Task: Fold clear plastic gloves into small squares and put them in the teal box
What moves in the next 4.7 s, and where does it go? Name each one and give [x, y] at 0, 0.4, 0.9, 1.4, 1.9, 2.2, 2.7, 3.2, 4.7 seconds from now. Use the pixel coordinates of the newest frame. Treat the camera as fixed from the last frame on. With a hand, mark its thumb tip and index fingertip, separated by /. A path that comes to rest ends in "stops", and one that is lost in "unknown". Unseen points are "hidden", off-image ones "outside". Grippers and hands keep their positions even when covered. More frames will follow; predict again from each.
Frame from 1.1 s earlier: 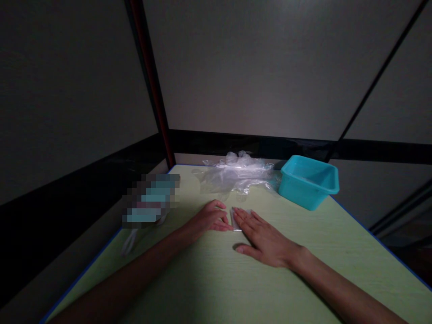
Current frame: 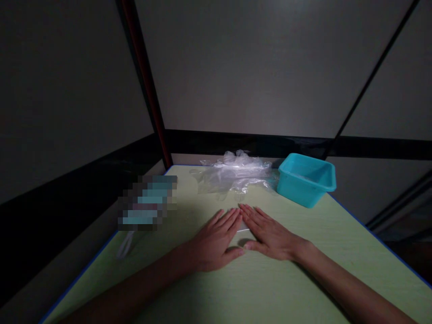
left hand: [245, 253]/[245, 219] [243, 258]/[244, 220] [241, 260]/[243, 222] [234, 249]/[237, 215] [229, 231]/[228, 210] [228, 229]/[227, 210] [228, 230]/[229, 210] [229, 230]/[229, 211] [232, 238]/[245, 226]

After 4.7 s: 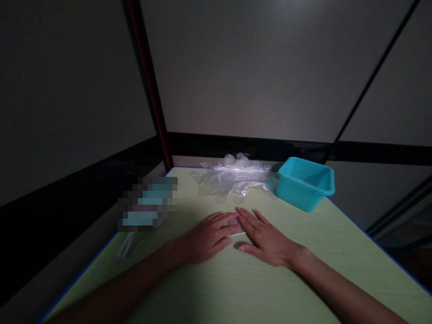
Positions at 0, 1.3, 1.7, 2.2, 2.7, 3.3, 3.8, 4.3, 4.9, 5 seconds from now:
left hand: [231, 241]/[244, 229] [233, 259]/[245, 227] stops

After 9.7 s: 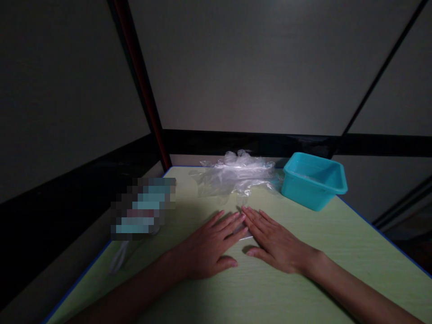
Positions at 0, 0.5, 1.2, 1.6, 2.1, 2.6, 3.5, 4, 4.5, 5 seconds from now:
right hand: [248, 256]/[241, 217] [248, 257]/[240, 220] [249, 255]/[241, 218] [250, 254]/[244, 215] [254, 250]/[248, 212] [261, 237]/[260, 238] [259, 235]/[260, 237] [260, 234]/[255, 235] [261, 227]/[262, 232] [258, 221]/[259, 224]

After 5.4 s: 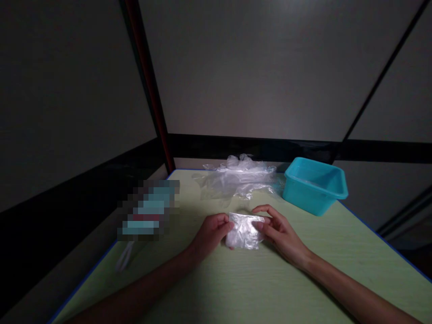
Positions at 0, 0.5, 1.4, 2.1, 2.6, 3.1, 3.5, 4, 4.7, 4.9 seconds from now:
left hand: [239, 223]/[231, 232] [238, 224]/[234, 231] [235, 221]/[231, 212] [239, 229]/[241, 216] [239, 229]/[240, 212] [238, 229]/[240, 214] [238, 228]/[238, 212] [238, 225]/[234, 203] [239, 228]/[234, 208] [241, 233]/[239, 207]
right hand: [256, 224]/[253, 216] [250, 231]/[246, 223] [249, 232]/[244, 213] [249, 233]/[242, 217] [249, 232]/[243, 214] [249, 232]/[243, 217] [250, 231]/[243, 214] [249, 234]/[244, 218] [255, 227]/[250, 219] [255, 224]/[251, 214]

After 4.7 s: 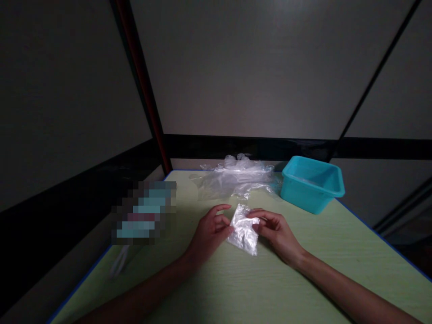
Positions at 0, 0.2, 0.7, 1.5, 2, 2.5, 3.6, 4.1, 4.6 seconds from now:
folded clear plastic glove: [244, 229] [246, 228] [245, 230] [243, 225] [245, 219] [254, 209] [299, 172] [316, 159] [338, 154]
left hand: [237, 228]/[231, 209] [239, 233]/[237, 208] [237, 233]/[240, 219] [236, 229]/[235, 210] [232, 221]/[228, 201] [234, 217]/[235, 209] [251, 203]/[250, 205] [289, 189]/[286, 190] [290, 182]/[289, 185]
right hand: [252, 227]/[248, 219] [253, 225]/[249, 214] [252, 227]/[244, 212] [246, 238]/[238, 216] [248, 232]/[241, 211] [258, 219]/[251, 202] [304, 182]/[294, 170] [319, 167]/[313, 157] [340, 163]/[330, 154]

